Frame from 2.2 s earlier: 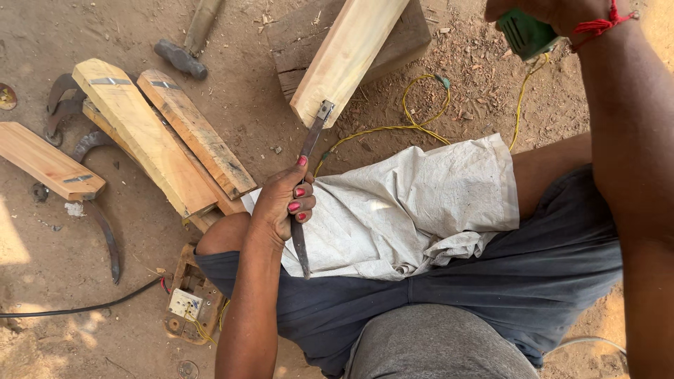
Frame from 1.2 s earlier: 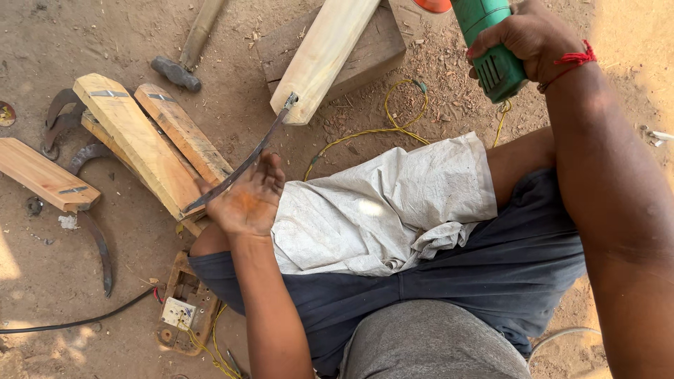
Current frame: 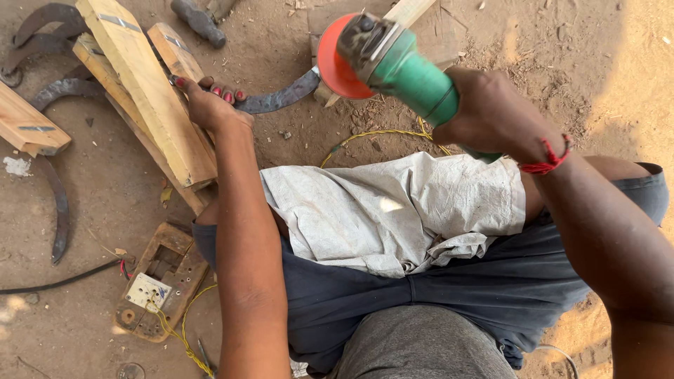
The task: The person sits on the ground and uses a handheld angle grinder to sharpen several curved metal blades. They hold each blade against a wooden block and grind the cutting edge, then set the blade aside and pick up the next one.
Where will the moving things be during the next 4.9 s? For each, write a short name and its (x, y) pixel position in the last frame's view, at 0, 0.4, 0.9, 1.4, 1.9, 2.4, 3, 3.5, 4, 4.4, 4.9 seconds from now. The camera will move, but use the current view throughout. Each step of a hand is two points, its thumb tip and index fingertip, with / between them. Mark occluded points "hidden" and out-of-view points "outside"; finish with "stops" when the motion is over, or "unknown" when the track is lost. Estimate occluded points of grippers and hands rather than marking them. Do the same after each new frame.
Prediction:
green angle grinder with orange disc: (405, 76) (448, 36) (549, 47) (402, 72) (485, 8) (546, 47) (398, 66) (485, 20) (437, 64) (403, 95) (494, 33)
curved blade on pale pinkish wooden base: (329, 91) (346, 71) (352, 70) (334, 84) (351, 66) (350, 64) (334, 86) (348, 68) (349, 63) (381, 35) (350, 66)
left hand: (172, 83)/(207, 84) (172, 88)/(208, 89) (163, 90)/(204, 95) (170, 92)/(208, 91) (162, 88)/(206, 92) (171, 74)/(204, 89) (176, 79)/(206, 89) (173, 80)/(204, 91) (168, 78)/(198, 90) (156, 62)/(189, 75) (155, 69)/(188, 78)
right hand: (443, 134)/(444, 90) (465, 101)/(483, 65) (522, 41)/(542, 2) (444, 130)/(443, 89) (491, 72)/(515, 31) (512, 27)/(541, 7) (434, 126)/(443, 90) (488, 72)/(509, 9) unknown

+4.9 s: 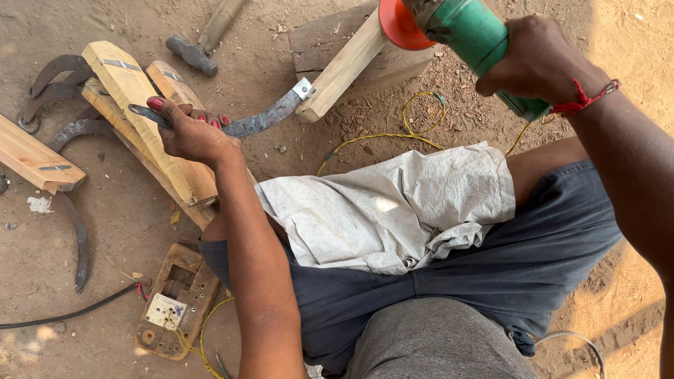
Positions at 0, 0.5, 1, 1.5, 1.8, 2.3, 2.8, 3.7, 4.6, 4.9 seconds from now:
green angle grinder with orange disc: (467, 32) (527, 44) (505, 38) (551, 16) (522, 28) (469, 34) (477, 33) (398, 51) (400, 61) (407, 65)
curved blade on pale pinkish wooden base: (335, 79) (335, 77) (326, 75) (332, 52) (332, 55) (332, 58) (330, 59) (324, 63) stops
left hand: (156, 102)/(186, 107) (147, 103)/(178, 110) (200, 102)/(175, 116) (269, 106)/(259, 105) (281, 110)/(258, 129) (273, 113)/(264, 127) (266, 121)/(263, 133) (284, 109)/(277, 112) stops
right hand: (485, 88)/(499, 54) (502, 46)/(518, 23) (494, 72)/(495, 59) (525, 54)/(532, 31) (502, 69)/(512, 44) (469, 89)/(478, 62) (471, 86)/(484, 64) (416, 112)/(427, 83) (417, 119)/(427, 88) (421, 122)/(436, 91)

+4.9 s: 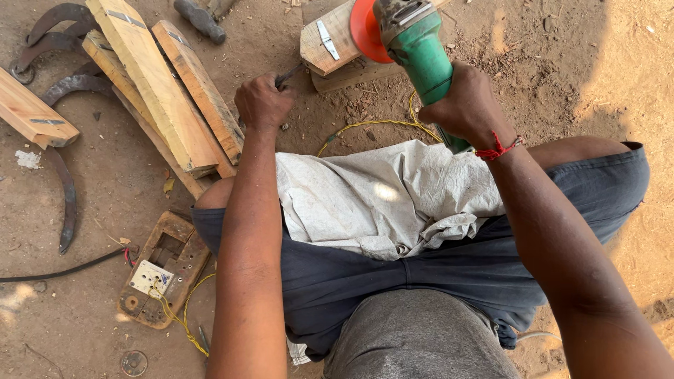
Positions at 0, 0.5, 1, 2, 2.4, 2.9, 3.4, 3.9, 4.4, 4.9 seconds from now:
green angle grinder with orange disc: (418, 53) (400, 27) (414, 18) (509, 56) (405, 45) (455, 28) (501, 41) (423, 63) (477, 40) (509, 72)
curved blade on pale pinkish wooden base: (333, 40) (338, 44) (343, 40) (341, 46) (327, 53) (343, 42) (341, 47) (327, 50) (339, 45) (335, 47)
left hand: (284, 87)/(279, 93) (285, 86)/(280, 94) (283, 89)/(279, 97) (274, 99)/(270, 109) (278, 95)/(274, 104) (277, 97)/(272, 106) stops
right hand: (426, 113)/(444, 83) (408, 87)/(426, 60) (415, 73)/(433, 45) (475, 36)/(493, 22) (421, 102)/(436, 71) (447, 68)/(469, 31) (481, 51)/(503, 20) (435, 116)/(450, 85) (467, 77)/(489, 51) (481, 57)/(497, 36)

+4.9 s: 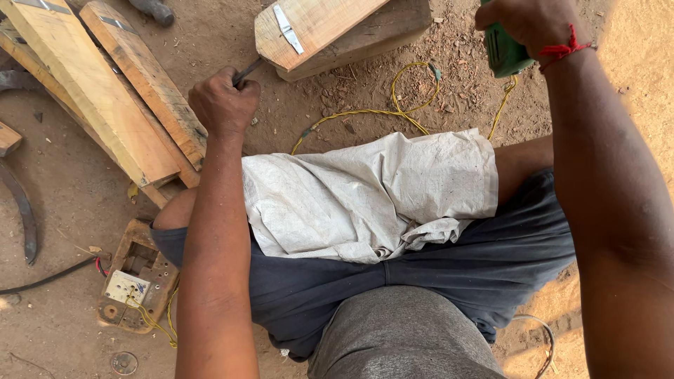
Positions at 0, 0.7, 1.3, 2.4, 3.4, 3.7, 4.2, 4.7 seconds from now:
green angle grinder with orange disc: (503, 47) (511, 24) (519, 19) (432, 18) (395, 36) (393, 4) (394, 3) outside
curved blade on pale pinkish wooden base: (307, 19) (308, 17) (308, 15) (306, 18) (299, 22) (312, 18) (313, 18) (322, 9)
left hand: (241, 80)/(239, 94) (241, 78)/(237, 92) (239, 80)/(233, 94) (238, 83)/(234, 95) (251, 71)/(244, 83) (254, 72)/(248, 84) (254, 73)/(250, 83) (251, 78)/(247, 89)
right hand: (473, 30)/(492, 3) (483, 50)/(514, 10) (506, 67)/(522, 29) (434, 78)/(455, 49) (410, 104)/(424, 73) (398, 70)/(420, 38) (401, 64)/(421, 30) (430, 54)/(452, 24)

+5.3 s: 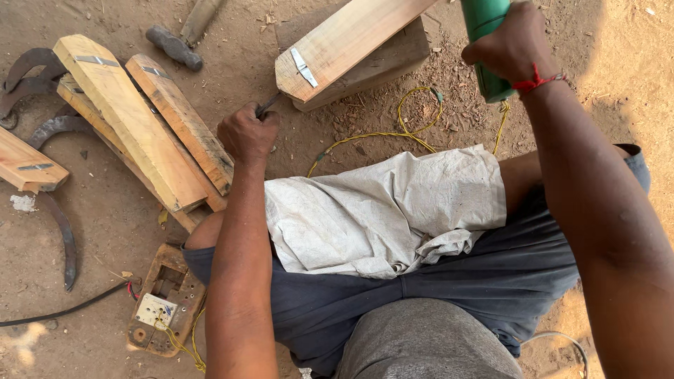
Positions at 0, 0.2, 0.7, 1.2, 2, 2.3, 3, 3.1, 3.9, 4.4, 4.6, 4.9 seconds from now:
green angle grinder with orange disc: (485, 21) (470, 21) (461, 44) (468, 23) outside outside (503, 16) (509, 25) (435, 28) (401, 47) (439, 22) (481, 3)
curved blade on pale pinkish wooden base: (331, 47) (330, 45) (329, 46) (336, 57) (342, 63) (344, 60) (341, 60) (339, 59) (315, 41) (305, 53) (313, 43) (318, 41)
left hand: (266, 113)/(260, 125) (265, 111)/(260, 123) (261, 112)/(258, 124) (282, 108)/(267, 124) (284, 109)/(275, 116) (280, 111)/(273, 118) (271, 113)/(267, 123) (271, 113)/(266, 124) (289, 108)/(278, 118) (293, 110)/(285, 119) (291, 112)/(282, 123) (288, 116)/(280, 128)
right hand: (465, 55)/(493, 31) (458, 73)/(477, 46) (456, 104)/(475, 79) (451, 49)/(467, 17) (473, 55)/(493, 19) (484, 37)/outside (497, 55)/(496, 41) (504, 69)/(501, 56) (451, 97)/(462, 66) (428, 110)/(442, 80) (455, 89)/(477, 59) (481, 62)/(511, 31)

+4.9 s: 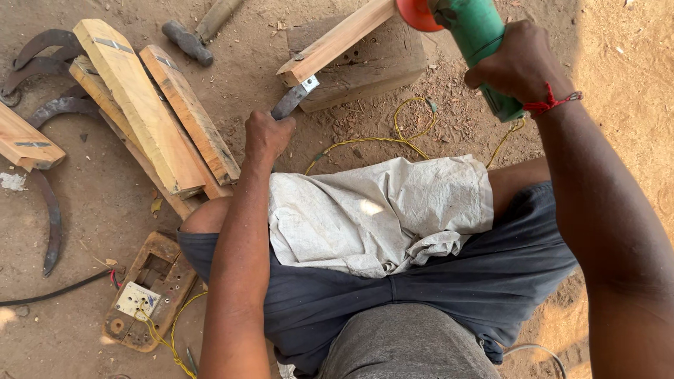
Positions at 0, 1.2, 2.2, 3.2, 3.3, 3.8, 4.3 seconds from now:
green angle grinder with orange disc: (474, 29) (523, 81) (535, 82) (579, 4) (588, 6) (608, 13) (549, 22)
curved blade on pale pinkish wooden base: (324, 49) (128, 180) (46, 188) outside stops
curved blade on yellowish wooden base: (134, 100) (134, 100) (134, 100) (315, 42) (323, 47) (345, 77) (345, 72)
left hand: (289, 120)/(280, 131) (81, 81)/(98, 101) (55, 164)/(8, 174) (319, 85)/(312, 33) (324, 111)/(309, 56) (314, 90)/(291, 102) (166, 8)/(185, 36)
right hand: (472, 81)/(499, 56) (511, 69)/(509, 67) (529, 72)/(525, 72) (547, 45)/(542, 38) (557, 40)/(550, 36) (577, 41)/(571, 30) (516, 56)/(524, 39)

